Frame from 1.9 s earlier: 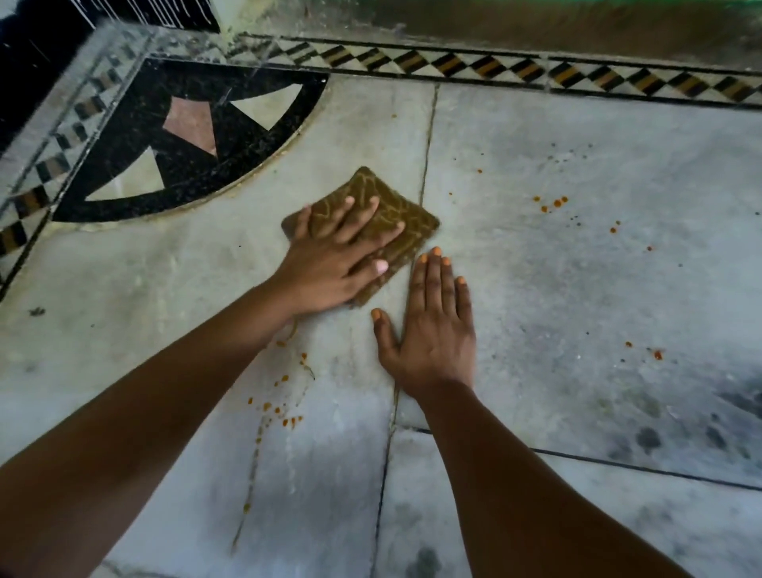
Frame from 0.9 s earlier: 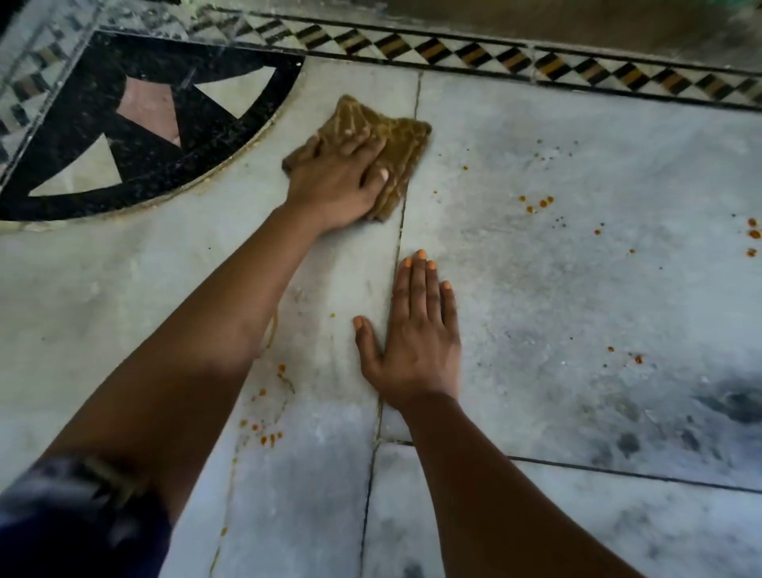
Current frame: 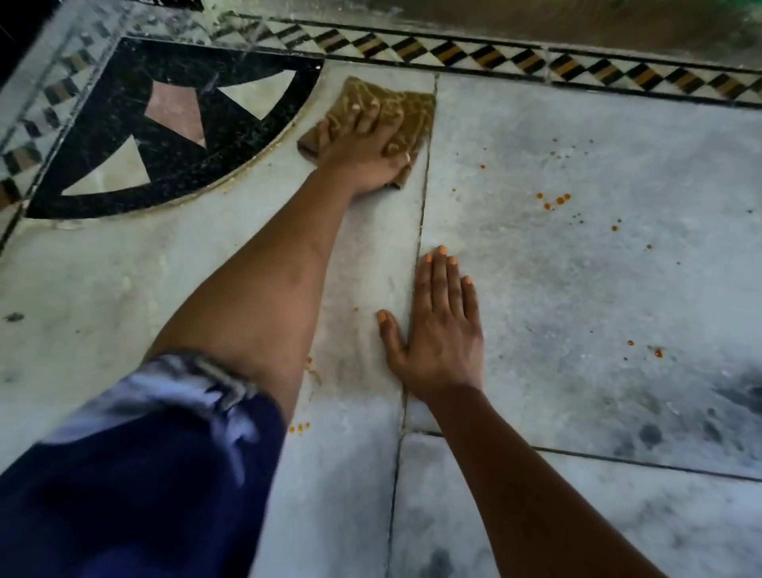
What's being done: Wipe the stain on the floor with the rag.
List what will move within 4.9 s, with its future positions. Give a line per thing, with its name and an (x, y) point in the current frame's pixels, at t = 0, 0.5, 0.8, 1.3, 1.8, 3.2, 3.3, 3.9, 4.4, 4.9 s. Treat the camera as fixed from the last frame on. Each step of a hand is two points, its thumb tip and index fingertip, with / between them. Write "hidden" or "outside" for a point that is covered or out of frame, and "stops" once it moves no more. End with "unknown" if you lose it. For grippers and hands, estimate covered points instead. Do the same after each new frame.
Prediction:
brown patterned rag: (373, 129) (321, 200) (264, 232) (286, 355) (281, 372) (229, 420) (225, 417) (129, 486) (117, 500) (197, 535)
left hand: (409, 155)/(401, 112) (360, 228)/(351, 181) (295, 252)/(284, 208) (295, 372)/(296, 330) (321, 379)/(315, 317) (292, 422)/(258, 361) (282, 420)/(257, 357) (188, 483)/(159, 416) (170, 495)/(141, 433) (255, 551)/(235, 473)
right hand: (386, 306)/(432, 255) (384, 309)/(431, 253) (389, 302)/(433, 250) (391, 370)/(416, 315) (393, 379)/(418, 323) (392, 381)/(421, 325) (389, 388)/(417, 330) (366, 435)/(388, 374) (366, 435)/(388, 374) (362, 441)/(386, 375)

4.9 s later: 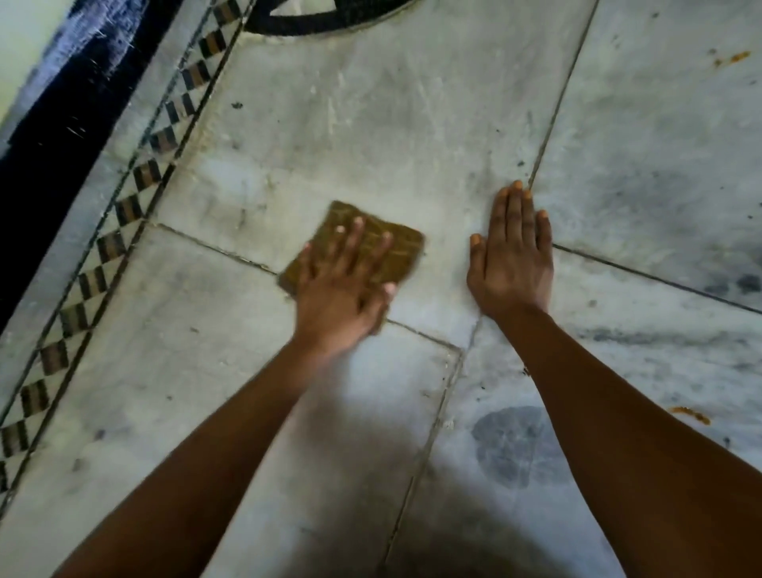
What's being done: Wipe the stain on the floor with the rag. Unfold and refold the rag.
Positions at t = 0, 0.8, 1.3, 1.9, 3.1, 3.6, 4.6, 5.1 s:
brown patterned rag: (354, 260) (305, 196) (428, 168) (453, 112) (761, 433) hidden hidden hidden
left hand: (390, 281)/(382, 231) (341, 206)/(328, 168) (460, 199)/(470, 158) (485, 133)/(496, 94) outside unknown
right hand: (479, 233)/(509, 189) (479, 232)/(509, 190) (479, 234)/(509, 194) (479, 236)/(506, 197) outside unknown

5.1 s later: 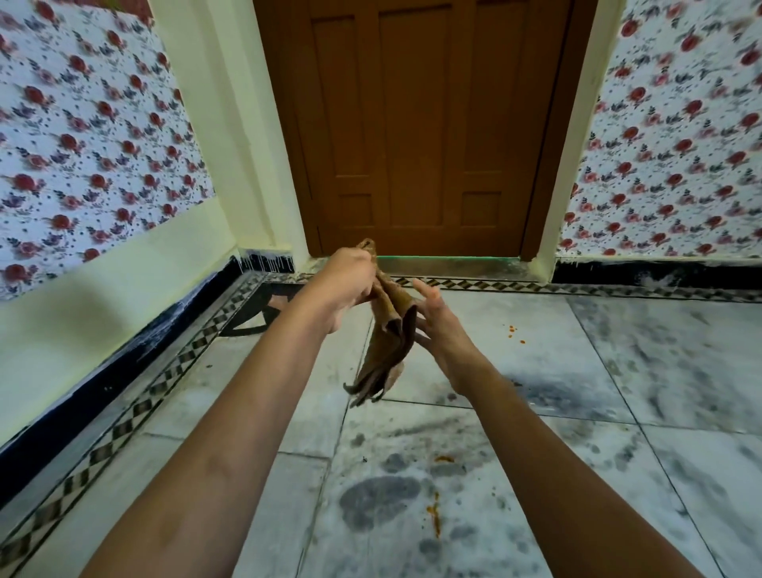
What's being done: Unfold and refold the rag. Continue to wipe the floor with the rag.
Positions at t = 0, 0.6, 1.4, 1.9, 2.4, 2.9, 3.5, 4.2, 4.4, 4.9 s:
brown patterned rag: (386, 328) (388, 362) (394, 297) (385, 350) (389, 339) (389, 337) (367, 378) (379, 347) (380, 334) (392, 301)
left hand: (361, 280)/(386, 270) (370, 307)/(362, 299) (350, 256)/(362, 227) (331, 321)/(341, 275) (400, 304)/(413, 304) (373, 320)/(380, 307) (368, 366)/(365, 364) (379, 340)/(376, 332) (379, 326)/(377, 320) (396, 303)/(391, 296)
right hand: (411, 283)/(402, 285) (396, 293)/(395, 284) (483, 318)/(413, 348) (432, 344)/(432, 349) (416, 294)/(403, 304) (417, 310)/(433, 334) (433, 363)/(445, 359) (468, 365)/(485, 353) (468, 362)/(482, 350) (466, 359)/(484, 348)

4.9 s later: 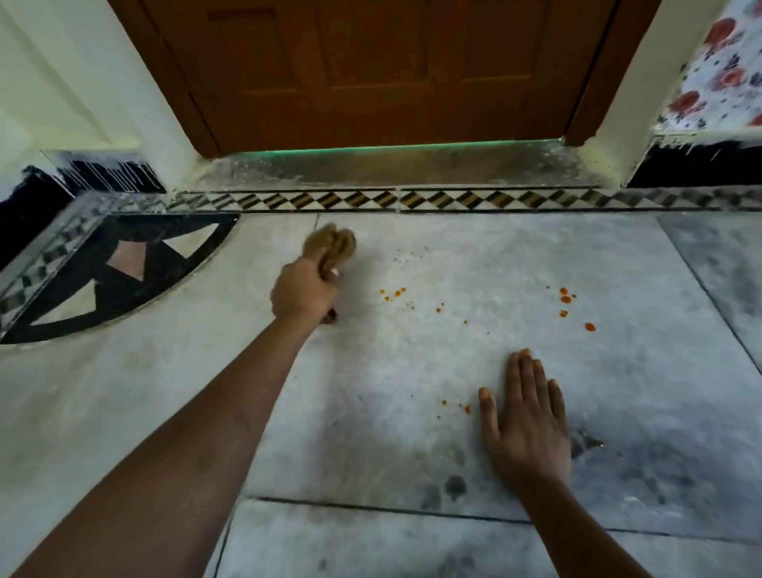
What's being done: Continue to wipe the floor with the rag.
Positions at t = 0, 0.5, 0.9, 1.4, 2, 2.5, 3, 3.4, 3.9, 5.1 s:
brown patterned rag: (326, 260) (350, 277) (326, 285) (332, 277) (357, 259) (373, 254) (390, 263) (410, 309) (426, 311) (519, 292)
left hand: (335, 264)/(326, 246) (389, 282)/(376, 252) (356, 290)/(340, 258) (359, 280)/(347, 252) (390, 263)/(374, 236) (401, 259)/(389, 231) (414, 277)/(406, 243) (429, 325)/(433, 288) (449, 329)/(449, 290) (566, 308)/(544, 271)
right hand: (486, 392)/(519, 352) (484, 391)/(517, 351) (485, 390)/(518, 354) (484, 388)/(517, 352) (484, 388)/(518, 351) (484, 388)/(518, 350) (484, 390)/(517, 352) (485, 389)/(520, 351) (487, 391)/(521, 352) (672, 444)/(709, 408)

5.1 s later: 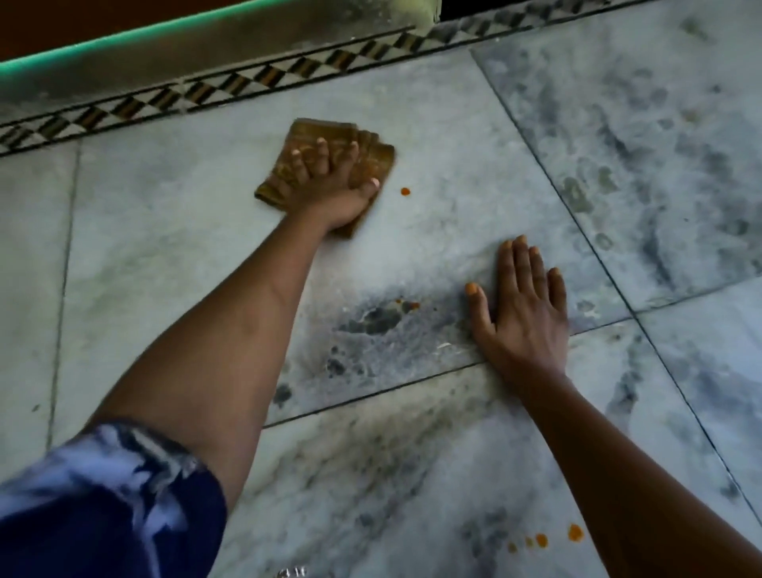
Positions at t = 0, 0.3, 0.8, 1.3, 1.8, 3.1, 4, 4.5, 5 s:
brown patterned rag: (329, 174) (328, 169) (338, 176) (344, 181) (350, 208) (376, 354) (269, 351) (267, 369) (237, 378)
left hand: (377, 178)/(353, 142) (362, 182)/(338, 139) (366, 186)/(354, 147) (374, 190)/(366, 153) (382, 223)/(376, 179) (423, 362)/(435, 312) (316, 346)/(317, 297) (315, 366)/(316, 313) (303, 381)/(275, 318)
right hand: (473, 283)/(510, 239) (473, 283)/(512, 239) (472, 284)/(511, 238) (473, 283)/(512, 237) (477, 284)/(512, 238) (483, 281)/(506, 248) (373, 343)/(402, 291) stops

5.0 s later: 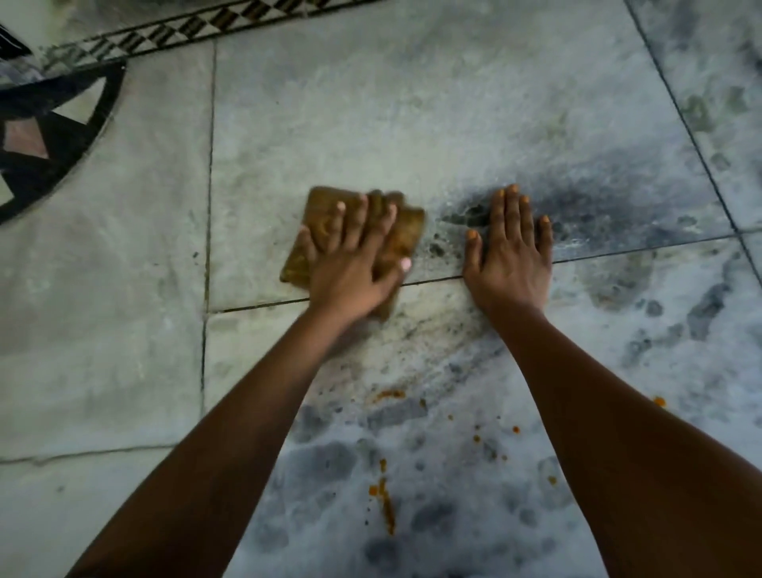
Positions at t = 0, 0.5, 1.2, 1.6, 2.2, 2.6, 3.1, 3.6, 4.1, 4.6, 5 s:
brown patterned rag: (354, 248) (353, 174) (358, 216) (248, 319) (276, 418) (324, 377) (333, 376) (342, 373) (336, 518) (316, 513) (375, 475)
left hand: (409, 257)/(388, 203) (394, 173)/(390, 138) (389, 199)/(384, 173) (230, 294)/(241, 276) (283, 403)/(280, 350) (373, 374)/(357, 325) (385, 382)/(370, 329) (385, 378)/(382, 330) (378, 554)/(357, 456) (364, 529)/(352, 458) (420, 495)/(418, 437)
right hand: (474, 232)/(506, 189) (474, 232)/(505, 190) (472, 233)/(504, 191) (452, 325)/(471, 267) outside/(504, 448) (471, 544)/(515, 454) (470, 540)/(520, 458) (475, 546)/(517, 453) (477, 554)/(518, 454) (473, 542)/(518, 454) (473, 534)/(514, 454)

